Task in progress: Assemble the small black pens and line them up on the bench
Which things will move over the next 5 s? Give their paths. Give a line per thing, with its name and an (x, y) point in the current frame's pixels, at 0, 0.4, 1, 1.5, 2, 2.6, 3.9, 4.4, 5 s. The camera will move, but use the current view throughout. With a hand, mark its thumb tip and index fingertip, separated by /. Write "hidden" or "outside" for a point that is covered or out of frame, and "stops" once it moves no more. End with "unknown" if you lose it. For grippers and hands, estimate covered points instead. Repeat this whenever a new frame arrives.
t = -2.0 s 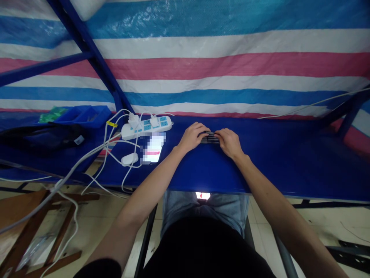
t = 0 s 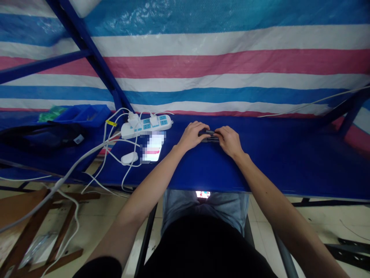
black pen: hidden hidden (214, 127) (216, 128) (211, 128) (209, 133) hidden hidden hidden
left hand: (210, 133)/(210, 131) (208, 131)/(209, 133) (205, 127)/(205, 126) (205, 129)/(206, 128) (202, 129)/(203, 126) (200, 128)/(202, 129) (205, 128)/(207, 129) (206, 129)/(206, 131) (200, 122)/(201, 128)
right hand: (215, 133)/(213, 134) (216, 134)/(214, 135) (232, 119)/(221, 125) (234, 118)/(226, 127) (222, 126)/(220, 127) (211, 138)/(214, 139) (217, 132)/(211, 128) (216, 132)/(213, 132) (225, 128)/(221, 127)

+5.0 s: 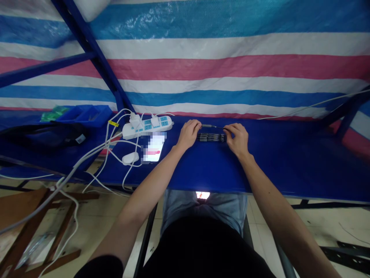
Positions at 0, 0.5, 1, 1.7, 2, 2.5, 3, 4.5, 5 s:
left hand: (201, 124)/(202, 129) (206, 129)/(203, 136) (207, 134)/(208, 133) (207, 132)/(208, 135) (207, 132)/(209, 131) (207, 133)/(209, 133) (208, 132)/(208, 136) (202, 128)/(203, 127) (199, 129)/(201, 130)
right hand: (225, 130)/(221, 129) (217, 134)/(215, 134) (216, 135)/(215, 135) (218, 134)/(216, 134) (217, 134)/(215, 135) (217, 133)/(216, 138) (216, 135)/(214, 136) (223, 128)/(224, 127) (223, 132)/(220, 130)

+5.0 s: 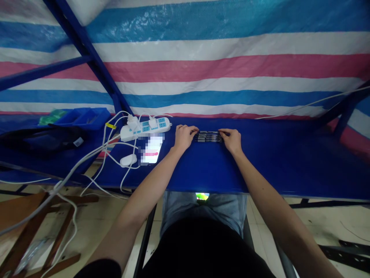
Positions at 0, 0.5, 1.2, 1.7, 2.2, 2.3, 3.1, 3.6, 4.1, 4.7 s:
left hand: (198, 130)/(199, 130) (196, 131)/(199, 131) (205, 132)/(205, 133) (207, 134)/(207, 134) (205, 132)/(205, 135) (205, 132)/(205, 135) (205, 132)/(203, 137) (205, 130)/(199, 141) (204, 130)/(204, 130) (204, 130)/(201, 137)
right hand: (221, 132)/(218, 130) (215, 133)/(215, 133) (210, 143)/(210, 141) (214, 136)/(213, 137) (215, 135)/(214, 134) (213, 136)/(213, 135) (215, 134)/(212, 137) (214, 135)/(211, 136) (217, 134)/(210, 132) (213, 134)/(210, 133)

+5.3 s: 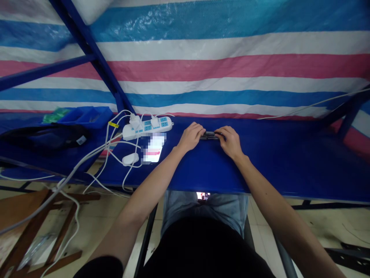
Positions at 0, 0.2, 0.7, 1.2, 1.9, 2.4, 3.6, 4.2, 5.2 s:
right hand: (217, 134)/(213, 133) (217, 133)/(214, 133) (217, 133)/(214, 133) (217, 134)/(213, 133) (218, 133)/(215, 133) (217, 134)/(214, 134) (216, 134)/(214, 135) (215, 135)/(214, 135) (236, 119)/(222, 127)

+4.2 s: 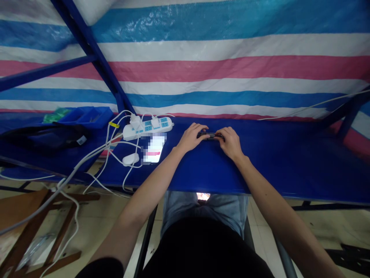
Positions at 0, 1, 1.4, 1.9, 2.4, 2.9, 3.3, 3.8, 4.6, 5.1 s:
left hand: (208, 135)/(208, 132) (204, 129)/(204, 129) (204, 129)/(203, 129) (200, 126)/(202, 125) (199, 128)/(202, 131) (211, 141)/(209, 124) (209, 141)/(209, 130) (210, 141)/(211, 130) (206, 130)/(201, 140) (205, 132)/(202, 141)
right hand: (216, 136)/(214, 136) (236, 120)/(222, 128) (233, 120)/(224, 129) (220, 126)/(221, 127) (219, 128)/(219, 131) (207, 141)/(209, 128) (212, 141)/(208, 134) (213, 141)/(212, 141) (213, 136)/(211, 139) (213, 136)/(211, 138)

